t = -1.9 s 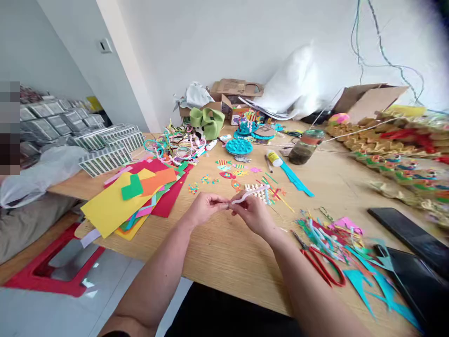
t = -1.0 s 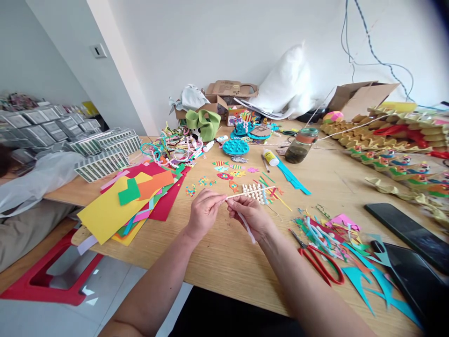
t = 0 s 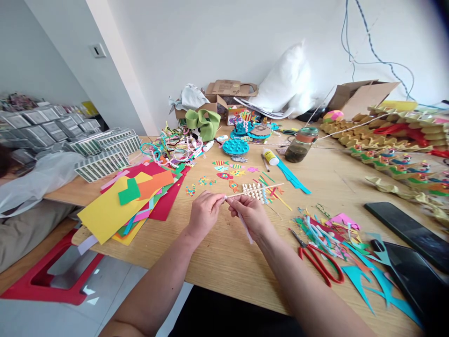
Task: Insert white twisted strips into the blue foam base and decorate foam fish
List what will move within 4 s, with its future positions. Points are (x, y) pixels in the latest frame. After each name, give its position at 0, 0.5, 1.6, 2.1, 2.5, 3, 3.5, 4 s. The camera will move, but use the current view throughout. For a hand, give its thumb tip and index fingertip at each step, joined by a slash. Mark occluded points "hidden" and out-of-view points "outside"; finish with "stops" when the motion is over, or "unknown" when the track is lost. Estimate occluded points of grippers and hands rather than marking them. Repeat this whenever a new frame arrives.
white paper strip: (244, 225) (243, 224) (244, 220) (243, 219) (229, 203) stops
left hand: (223, 199)/(226, 198) (224, 197)/(223, 205) (223, 201)/(227, 200) (225, 202)/(228, 206) (229, 207)/(229, 212) (225, 205)/(228, 203) (225, 203)/(228, 206) (229, 205)/(229, 211)
right hand: (227, 199)/(228, 204) (225, 199)/(226, 203) (225, 201)/(226, 201) (226, 203)/(227, 203) (226, 208)/(227, 214) (225, 203)/(229, 207) stops

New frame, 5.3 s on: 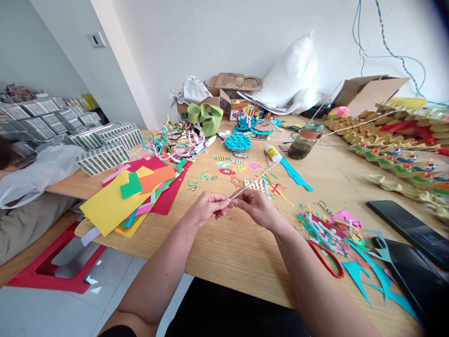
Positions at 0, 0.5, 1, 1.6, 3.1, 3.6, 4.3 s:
left hand: (232, 202)/(232, 209) (231, 202)/(231, 201) (233, 199)/(233, 204) (236, 205)/(233, 196) (230, 202)/(232, 201) stops

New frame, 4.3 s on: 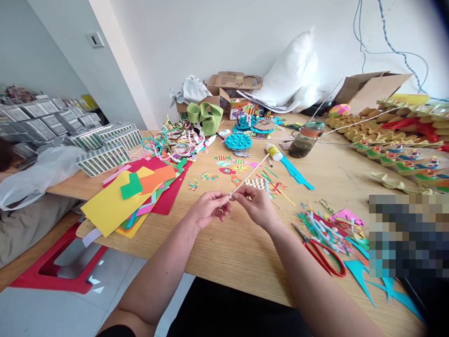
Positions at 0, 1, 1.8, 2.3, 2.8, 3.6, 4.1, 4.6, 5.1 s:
thin wooden stick: (248, 176) (248, 180) (251, 184) (251, 183) (250, 183) (248, 182) (251, 187) stops
white paper strip: (231, 197) (230, 197) (231, 196) (232, 196) (233, 197) (233, 198) (232, 197) (232, 196) (227, 205)

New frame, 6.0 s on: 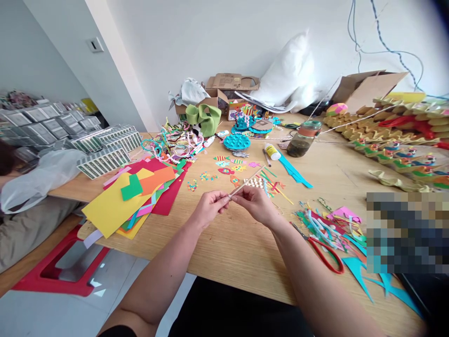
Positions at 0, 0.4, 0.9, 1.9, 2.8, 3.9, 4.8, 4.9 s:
thin wooden stick: (244, 184) (245, 185) (245, 184) (238, 187) (241, 185) (239, 176) stops
white paper strip: (230, 197) (230, 197) (229, 194) (224, 206) (229, 201) (231, 196) stops
right hand: (230, 197)/(231, 200) (230, 198)/(233, 202) (230, 195)/(231, 200) (230, 198)/(232, 202) (230, 199)/(235, 204) (236, 189)/(234, 200) stops

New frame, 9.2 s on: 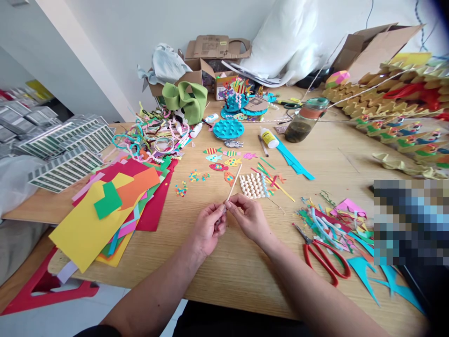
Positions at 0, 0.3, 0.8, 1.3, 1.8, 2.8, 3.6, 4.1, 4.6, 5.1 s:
thin wooden stick: (233, 186) (235, 186) (238, 186) (233, 186) (239, 187) (235, 187) (236, 187) (240, 188) stops
right hand: (227, 203)/(227, 209) (227, 202)/(228, 211) (229, 201)/(232, 213) (229, 199)/(228, 210) (231, 199)/(232, 213) (230, 199)/(230, 212) (230, 200)/(231, 212) (230, 201)/(234, 215) stops

